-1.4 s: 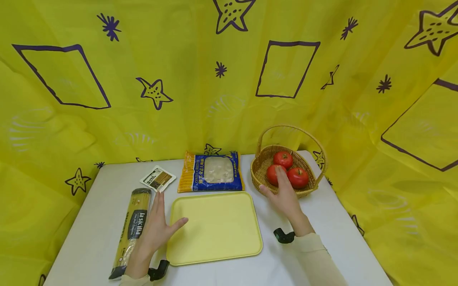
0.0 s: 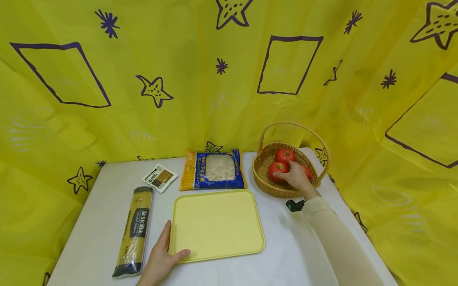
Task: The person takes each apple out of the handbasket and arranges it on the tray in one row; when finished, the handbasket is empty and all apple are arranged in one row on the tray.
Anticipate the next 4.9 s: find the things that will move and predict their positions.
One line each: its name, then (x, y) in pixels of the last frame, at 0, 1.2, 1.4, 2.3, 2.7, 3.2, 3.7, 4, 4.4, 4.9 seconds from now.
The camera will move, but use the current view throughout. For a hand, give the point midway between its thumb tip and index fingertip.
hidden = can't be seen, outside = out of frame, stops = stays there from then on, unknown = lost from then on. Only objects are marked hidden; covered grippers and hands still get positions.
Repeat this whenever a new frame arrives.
red apple: (278, 172) (277, 170) (277, 171) (275, 164) (266, 159) (240, 163) (213, 187) (199, 203) (193, 217) (191, 221)
right hand: (285, 166) (282, 171) (283, 171) (279, 163) (270, 157) (243, 164) (216, 186) (202, 202) (194, 216) (193, 220)

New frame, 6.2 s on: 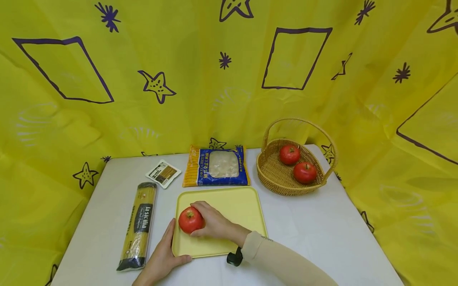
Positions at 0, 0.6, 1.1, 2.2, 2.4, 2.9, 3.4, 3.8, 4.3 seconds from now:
right hand: (193, 220) (194, 218) (228, 167) (297, 145) (297, 147) (295, 149) (293, 153) stops

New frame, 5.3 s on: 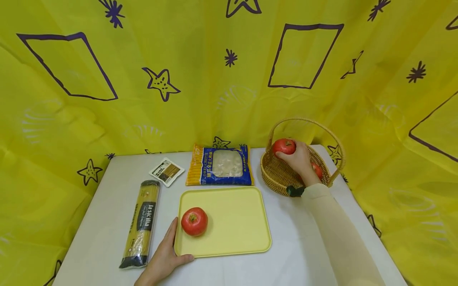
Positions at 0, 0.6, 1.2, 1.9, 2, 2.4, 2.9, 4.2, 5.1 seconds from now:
red apple: (284, 149) (269, 153) (243, 182) (224, 215) (223, 217) (222, 219) stops
right hand: (289, 146) (273, 151) (244, 181) (225, 215) (224, 217) (223, 219) (222, 218) (222, 223) (273, 158)

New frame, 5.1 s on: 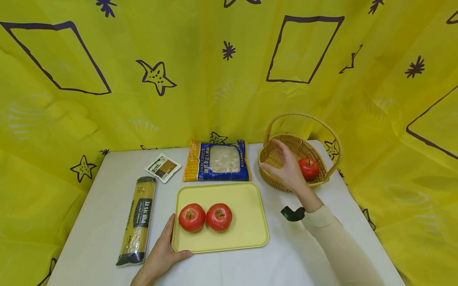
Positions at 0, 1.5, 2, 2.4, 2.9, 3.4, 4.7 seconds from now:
red apple: (308, 168) (304, 167) (305, 167) (304, 166) (303, 166) (302, 164) (257, 177)
right hand: (271, 153) (310, 157) (309, 160) (307, 163) (307, 162) (304, 162) (256, 177)

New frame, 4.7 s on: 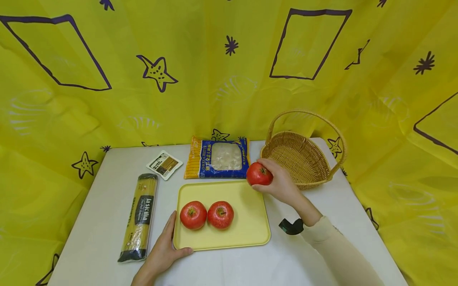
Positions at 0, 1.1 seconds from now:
red apple: (259, 175) (245, 206)
right hand: (258, 175) (243, 208)

